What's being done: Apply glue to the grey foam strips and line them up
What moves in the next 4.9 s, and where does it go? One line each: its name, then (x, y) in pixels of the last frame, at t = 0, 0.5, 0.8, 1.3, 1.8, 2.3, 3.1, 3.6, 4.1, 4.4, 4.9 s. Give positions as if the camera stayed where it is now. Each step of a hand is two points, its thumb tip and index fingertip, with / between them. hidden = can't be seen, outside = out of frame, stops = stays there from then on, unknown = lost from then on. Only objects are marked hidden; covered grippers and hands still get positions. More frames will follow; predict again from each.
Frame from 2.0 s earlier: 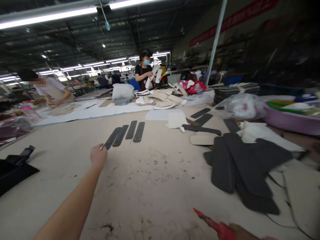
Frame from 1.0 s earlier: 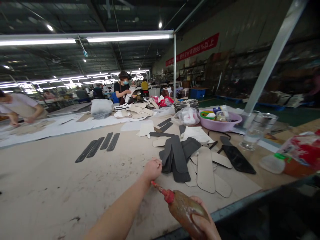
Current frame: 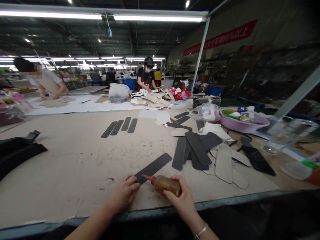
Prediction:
amber glue bottle with red nozzle: (166, 185) (158, 186) (163, 180) (176, 168) (181, 167) (184, 174) (169, 180) (160, 190) (178, 172) (177, 170) (169, 175)
right hand: (168, 191)/(170, 181) (161, 192)/(161, 181) (166, 185)/(166, 176) (178, 172)/(180, 165) (181, 171)/(185, 165) (185, 178)/(189, 171) (171, 186)/(175, 176) (164, 197)/(163, 186) (180, 177)/(182, 170) (178, 174)/(181, 167) (171, 182)/(172, 173)

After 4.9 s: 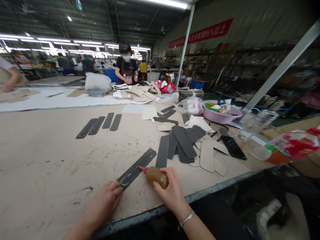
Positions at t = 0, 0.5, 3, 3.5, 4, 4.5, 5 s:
amber glue bottle with red nozzle: (156, 176) (166, 166) (172, 176) (181, 175) (172, 184) (151, 194) (144, 198)
grey foam strip: (137, 169) (136, 168) (70, 131) stops
grey foam strip: (162, 151) (162, 151) (162, 151) (152, 167) (138, 187) (136, 181) (137, 179)
left hand: (121, 191)/(123, 195) (121, 190)/(124, 192) (151, 162)/(153, 157) unknown
right hand: (159, 183)/(159, 174) (167, 170)/(170, 163) (181, 180)/(176, 171) (190, 182)/(190, 173) (179, 188)/(179, 178) (154, 200)/(158, 187) (149, 205)/(148, 192)

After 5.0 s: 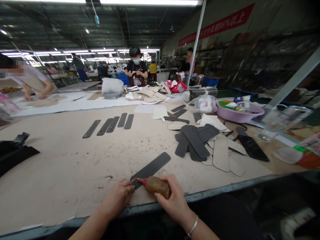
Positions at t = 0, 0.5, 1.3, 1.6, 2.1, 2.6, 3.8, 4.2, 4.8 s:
amber glue bottle with red nozzle: (157, 187) (178, 168) (157, 189) (166, 188) (184, 170) (172, 175) (185, 166) (195, 168) hidden
grey foam strip: (150, 169) (150, 170) (152, 169) (152, 169) (150, 169) (150, 169) (149, 168) (144, 139) (137, 105)
left hand: (133, 189)/(136, 192) (132, 187)/(135, 191) (133, 190)/(135, 195) (133, 189)/(136, 193) (134, 187)/(136, 191) (133, 186)/(136, 190) (131, 187)/(134, 191) (122, 133)/(122, 136) (132, 111)/(131, 112)
right hand: (161, 194)/(161, 182) (179, 172)/(181, 165) (162, 196)/(161, 184) (170, 194)/(169, 183) (185, 176)/(187, 168) (175, 182)/(174, 172) (185, 168)/(189, 163) (201, 166)/(198, 162) unknown

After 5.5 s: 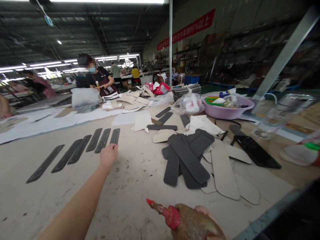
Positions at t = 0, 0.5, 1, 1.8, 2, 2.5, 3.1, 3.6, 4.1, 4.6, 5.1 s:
amber glue bottle with red nozzle: hidden hidden outside outside outside (166, 236) outside outside outside outside (177, 216)
grey foam strip: (172, 167) (172, 162) (133, 192) (130, 229) (130, 230) (127, 231) (130, 227) (132, 227) (130, 228) (129, 225) (129, 224)
left hand: (118, 146)/(118, 148) (174, 179)/(169, 173) (114, 212)/(111, 198) outside outside outside outside outside outside outside outside

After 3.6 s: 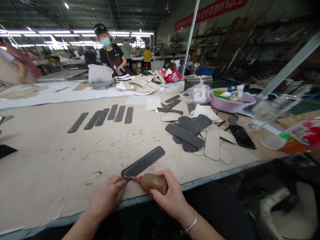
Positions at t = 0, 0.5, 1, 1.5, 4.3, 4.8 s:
amber glue bottle with red nozzle: (153, 184) (176, 166) (158, 173) (175, 157) hidden (209, 164)
grey foam strip: (143, 163) (143, 163) (142, 162) (142, 162) (60, 128) (60, 128)
left hand: (124, 184)/(127, 184) (125, 182)/(127, 182) (125, 181)/(128, 183) (125, 181)/(127, 181) (116, 134)/(118, 133) (196, 144)/(192, 137)
right hand: (157, 190)/(156, 178) (179, 171)/(181, 163) (162, 179)/(161, 170) (176, 160)/(180, 154) unknown

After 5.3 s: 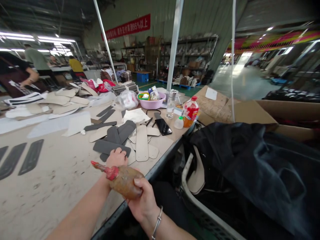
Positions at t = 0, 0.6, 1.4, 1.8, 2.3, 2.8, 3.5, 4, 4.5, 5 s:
amber glue bottle with red nozzle: (125, 181) (124, 189) (74, 238) outside outside (91, 212) outside outside (96, 216) outside
grey foam strip: hidden (81, 176) (53, 237) outside outside outside stops
left hand: (124, 157)/(125, 160) (66, 194)/(75, 192) outside outside outside outside outside outside outside outside
right hand: (135, 182)/(134, 175) (130, 185)/(130, 177) (74, 239)/(86, 216) outside outside (94, 216)/(95, 204) outside outside (100, 219)/(100, 206) outside

